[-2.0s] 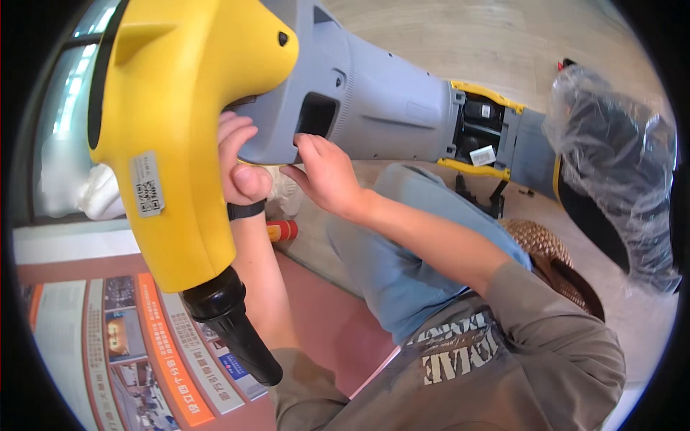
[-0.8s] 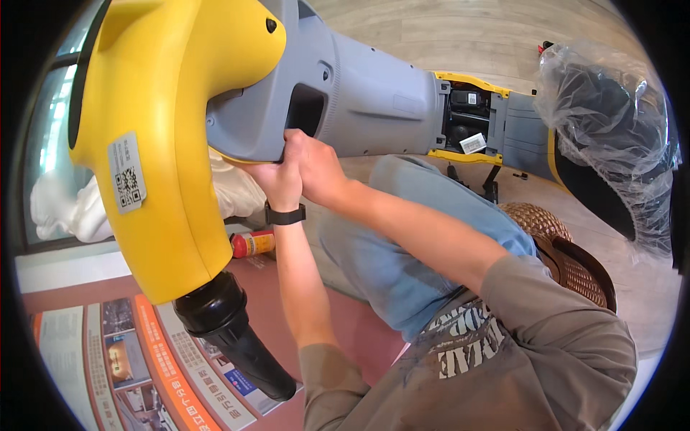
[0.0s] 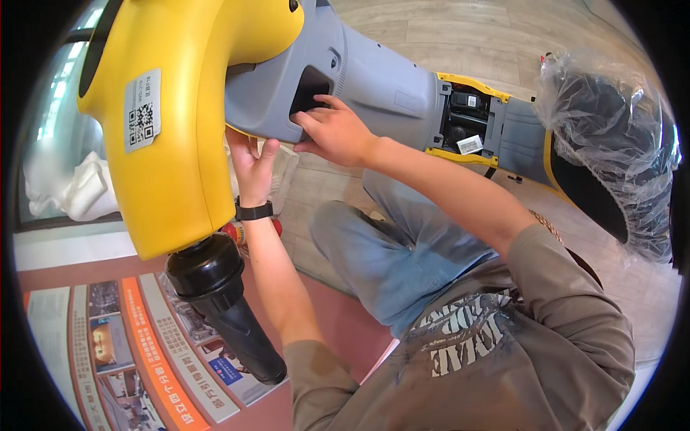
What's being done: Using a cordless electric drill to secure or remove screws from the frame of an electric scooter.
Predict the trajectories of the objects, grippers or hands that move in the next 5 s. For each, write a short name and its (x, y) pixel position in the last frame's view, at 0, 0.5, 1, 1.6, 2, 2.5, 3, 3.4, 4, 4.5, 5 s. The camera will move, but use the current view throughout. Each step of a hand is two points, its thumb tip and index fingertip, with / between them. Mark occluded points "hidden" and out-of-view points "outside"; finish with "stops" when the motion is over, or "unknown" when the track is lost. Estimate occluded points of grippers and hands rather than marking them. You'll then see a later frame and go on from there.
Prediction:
left hand: (274, 140)/(231, 108) (239, 143)/(244, 114) (257, 141)/(260, 115) (230, 278)/(212, 263) (285, 378)/(210, 351) (267, 377)/(228, 364) (262, 380)/(226, 373) (278, 369)/(260, 361) (261, 367)/(252, 361) (381, 255)/(378, 253) (385, 249)/(384, 248)
right hand: (300, 148)/(301, 123) (316, 144)/(312, 121) (323, 139)/(315, 125) (379, 37)/outside unknown

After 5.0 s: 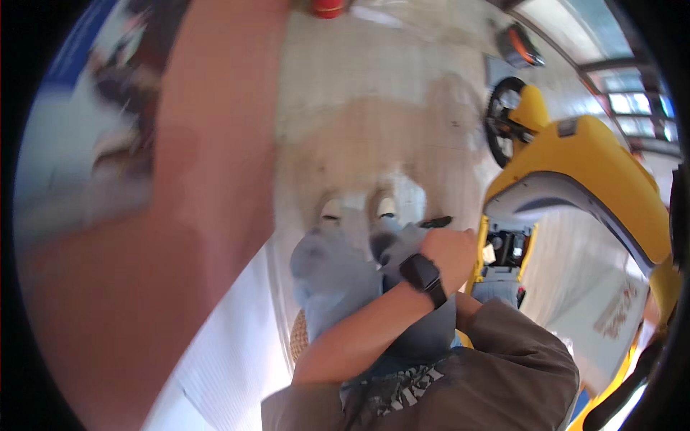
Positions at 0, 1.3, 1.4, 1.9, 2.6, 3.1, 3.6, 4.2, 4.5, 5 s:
black and red cordless drill: (434, 224) (434, 224) (434, 224) (434, 224) (434, 224) (434, 224) (434, 224) (432, 225) (450, 242) (494, 294)
small black screw: hidden (456, 125) hidden hidden hidden hidden hidden hidden (483, 210) (529, 239)
left hand: (463, 250)/(460, 245) (411, 245)/(400, 238) (411, 243)/(401, 235) (428, 245)/(419, 235) (440, 202)/(440, 189) (462, 219)/(461, 210) (461, 221)/(463, 213) (472, 209)/(470, 203) (481, 204)/(479, 199) (533, 241)/(534, 237)
right hand: (400, 257)/(402, 260) (454, 131)/(459, 119) (453, 132)/(455, 123) (410, 171)/(411, 167) (447, 202)/(443, 200) (463, 218)/(453, 215) (417, 251)/(435, 245) (420, 233)/(433, 233) (433, 248)/(439, 245) (481, 299)/(499, 290)

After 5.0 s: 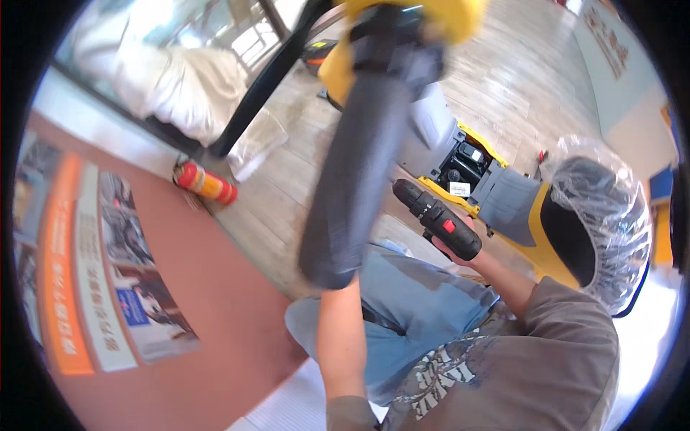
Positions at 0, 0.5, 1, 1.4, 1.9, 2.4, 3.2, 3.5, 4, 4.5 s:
black and red cordless drill: (440, 223) (465, 214) (488, 223) (488, 231) (472, 215) (452, 177) (468, 139) (444, 184) (401, 173) (395, 164)
small black screw: (367, 185) (409, 151) (438, 146) (439, 157) (417, 140) (399, 67) (399, 43) (382, 120) (354, 112) (353, 107)
left hand: (365, 184)/(371, 177) (401, 148)/(410, 144) (430, 148)/(439, 145) (434, 161)/(441, 161) (414, 144)/(424, 141) (393, 73)/(406, 75) (343, 52)/(338, 56) (356, 19)/(333, 11) (385, 22)/(370, 15) (405, 25)/(391, 15)
right hand: (433, 239)/(433, 218) (458, 223)/(453, 202) (479, 232)/(474, 210) (479, 238)/(477, 216) (466, 223)/(462, 203) (444, 193)/(442, 166) (455, 177)/(451, 159) (432, 207)/(434, 187) (395, 194)/(399, 174) (390, 186)/(393, 164)

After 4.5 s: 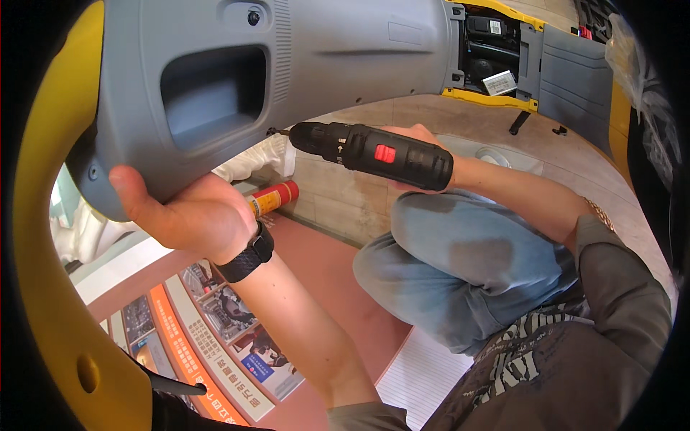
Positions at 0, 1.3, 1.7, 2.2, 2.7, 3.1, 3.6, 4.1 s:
black and red cordless drill: (375, 154) (375, 134) (375, 132) (376, 135) (380, 138) (373, 144) (372, 142) (371, 138)
left hand: (108, 173)/(119, 112) (105, 192)/(112, 137) (108, 184)/(117, 126) (109, 177)/(118, 118) (109, 176)/(119, 115) (112, 178)/(120, 117) (110, 179)/(118, 117) (106, 176)/(118, 109)
right hand: (389, 181)/(373, 153) (385, 178)/(367, 159) (390, 165)/(366, 153) (390, 174)/(371, 163) (391, 174)/(376, 163) (386, 178)/(371, 155) stops

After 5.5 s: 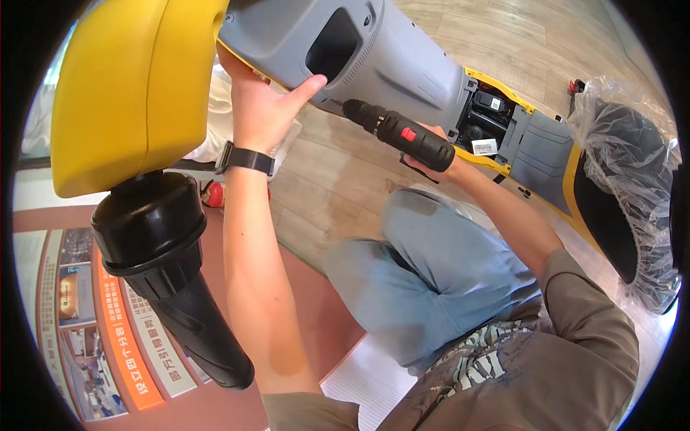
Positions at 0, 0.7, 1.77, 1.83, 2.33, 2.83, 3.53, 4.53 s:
black and red cordless drill: (403, 135) (452, 187) (437, 190) (439, 188) (438, 186) (454, 167) (460, 165) (490, 153)
left hand: (312, 77)/(280, 46) (317, 108)/(266, 72) (361, 105)/(333, 110) (361, 101)/(332, 108) (355, 103)/(336, 110) (334, 107)/(336, 112) (326, 107)/(318, 114) (387, 209)/(388, 208)
right hand: (408, 160)/(399, 134) (454, 191)/(454, 176) (440, 199)/(440, 179) (441, 197)/(442, 178) (442, 196)/(442, 178) (455, 194)/(449, 178) (461, 184)/(461, 166) (487, 176)/(492, 158)

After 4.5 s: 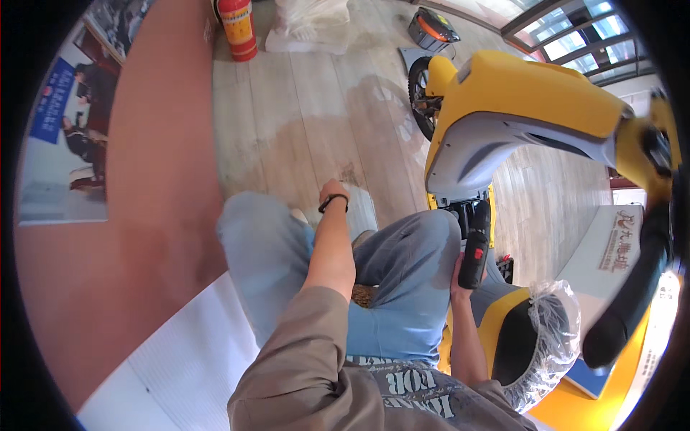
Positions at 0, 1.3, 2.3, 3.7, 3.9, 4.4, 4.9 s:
black and red cordless drill: (475, 246) (491, 251) (463, 296) (454, 286) (453, 285) (455, 280) (439, 230)
small black screw: hidden (380, 175) (475, 232) (467, 222) (465, 221) (462, 217) (447, 171)
left hand: (340, 187)/(339, 186) (380, 177)/(378, 173) (476, 227)/(479, 229) (469, 219)/(468, 220) (467, 220)/(467, 220) (462, 216)/(467, 212) (441, 169)/(441, 169)
right hand: (458, 255)/(472, 249) (466, 257)/(470, 250) (449, 303)/(461, 288) (443, 299)/(454, 285) (444, 297)/(454, 285) (447, 296)/(457, 282) (431, 247)/(441, 232)

